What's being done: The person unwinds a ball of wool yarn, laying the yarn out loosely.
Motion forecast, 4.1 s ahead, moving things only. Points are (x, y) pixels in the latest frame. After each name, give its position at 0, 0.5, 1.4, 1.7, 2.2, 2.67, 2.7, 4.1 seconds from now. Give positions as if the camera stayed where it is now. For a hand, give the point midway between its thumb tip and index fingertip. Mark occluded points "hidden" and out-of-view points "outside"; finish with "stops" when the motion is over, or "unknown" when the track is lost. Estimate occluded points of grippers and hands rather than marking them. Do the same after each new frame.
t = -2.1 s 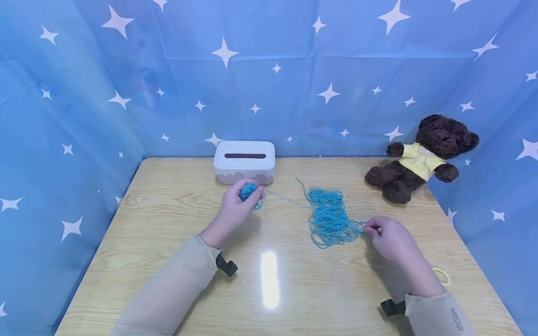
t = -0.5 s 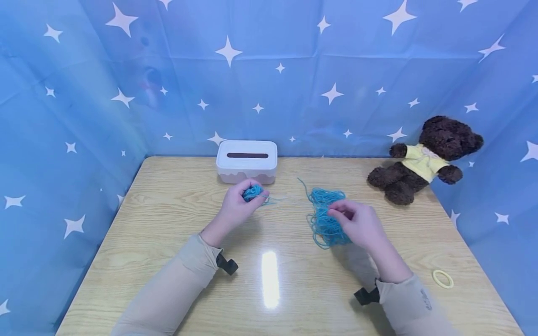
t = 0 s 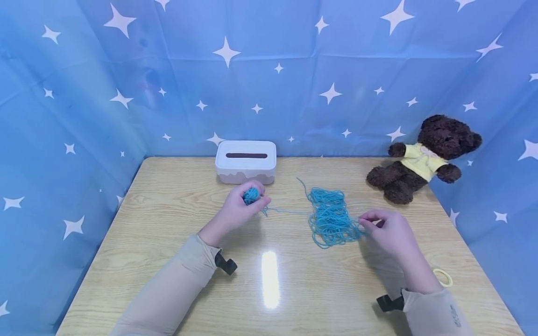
left hand: (272, 200) (268, 193) (274, 195) (269, 191) (267, 181) (271, 189) (272, 190) (274, 199)
right hand: (366, 220) (369, 221) (285, 214) (311, 205) (359, 207) (367, 225) (366, 225) (331, 202)

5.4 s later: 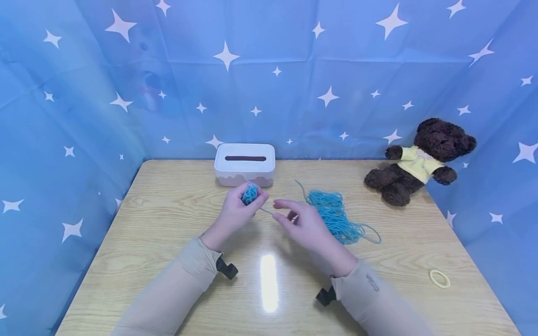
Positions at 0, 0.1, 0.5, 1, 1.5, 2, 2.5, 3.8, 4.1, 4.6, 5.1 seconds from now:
left hand: (271, 197) (271, 197) (271, 195) (270, 195) (264, 188) (267, 192) (269, 194) (263, 180) (269, 188) (272, 195) (268, 195)
right hand: (281, 209) (275, 210) (286, 208) (335, 205) (363, 216) (328, 205) (277, 204) (352, 201) (344, 194) (273, 203) (307, 187)

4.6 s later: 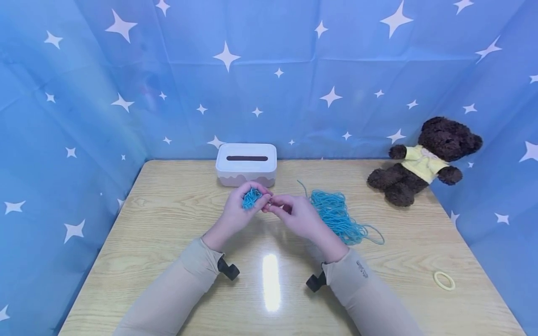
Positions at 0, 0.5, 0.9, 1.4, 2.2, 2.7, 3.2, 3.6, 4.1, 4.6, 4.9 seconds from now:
turquoise wool yarn ball: (250, 199) (247, 198) (244, 196) (238, 194) (254, 199) (253, 201) (250, 201) (242, 195) (242, 193) (254, 197) (254, 198)
left hand: (274, 196) (269, 196) (267, 193) (255, 190) (274, 195) (276, 200) (269, 203) (262, 186) (261, 185) (273, 193) (274, 193)
right hand: (275, 204) (310, 188) (338, 182) (356, 189) (297, 188) (304, 191) (345, 177) (356, 182) (356, 197) (289, 193) (287, 200)

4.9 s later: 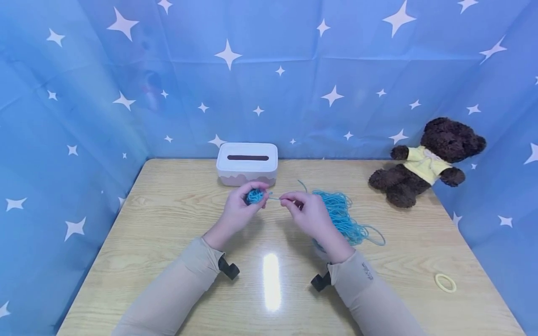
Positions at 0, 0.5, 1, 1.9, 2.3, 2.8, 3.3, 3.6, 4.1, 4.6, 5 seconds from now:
left hand: (274, 193) (274, 200) (272, 203) (267, 195) (275, 199) (280, 203) (275, 205) (279, 203) (278, 209) (276, 202) (280, 200)
right hand: (288, 200) (324, 180) (352, 174) (336, 183) (283, 200) (290, 197) (285, 202) (287, 201) (300, 195) (305, 190) (299, 195)

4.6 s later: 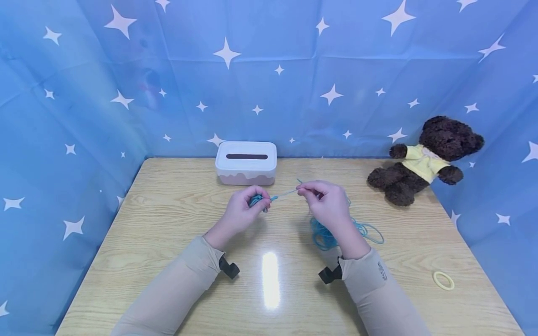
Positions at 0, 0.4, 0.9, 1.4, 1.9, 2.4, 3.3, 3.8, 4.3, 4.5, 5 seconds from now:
left hand: (276, 201) (279, 199) (282, 204) (277, 200) (268, 192) (262, 186) (278, 195) (277, 197) (274, 194) (274, 193) (280, 198)
right hand: (304, 189) (298, 194) (297, 194) (297, 193) (333, 178) (356, 182) (286, 198) (333, 175) (354, 182) (351, 190) (286, 196)

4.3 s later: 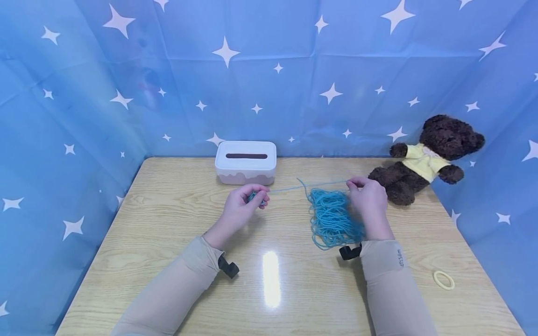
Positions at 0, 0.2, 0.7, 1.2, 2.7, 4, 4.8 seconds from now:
right hand: (354, 181) (351, 190) (285, 195) (309, 183) (318, 181) (353, 176) (291, 195)

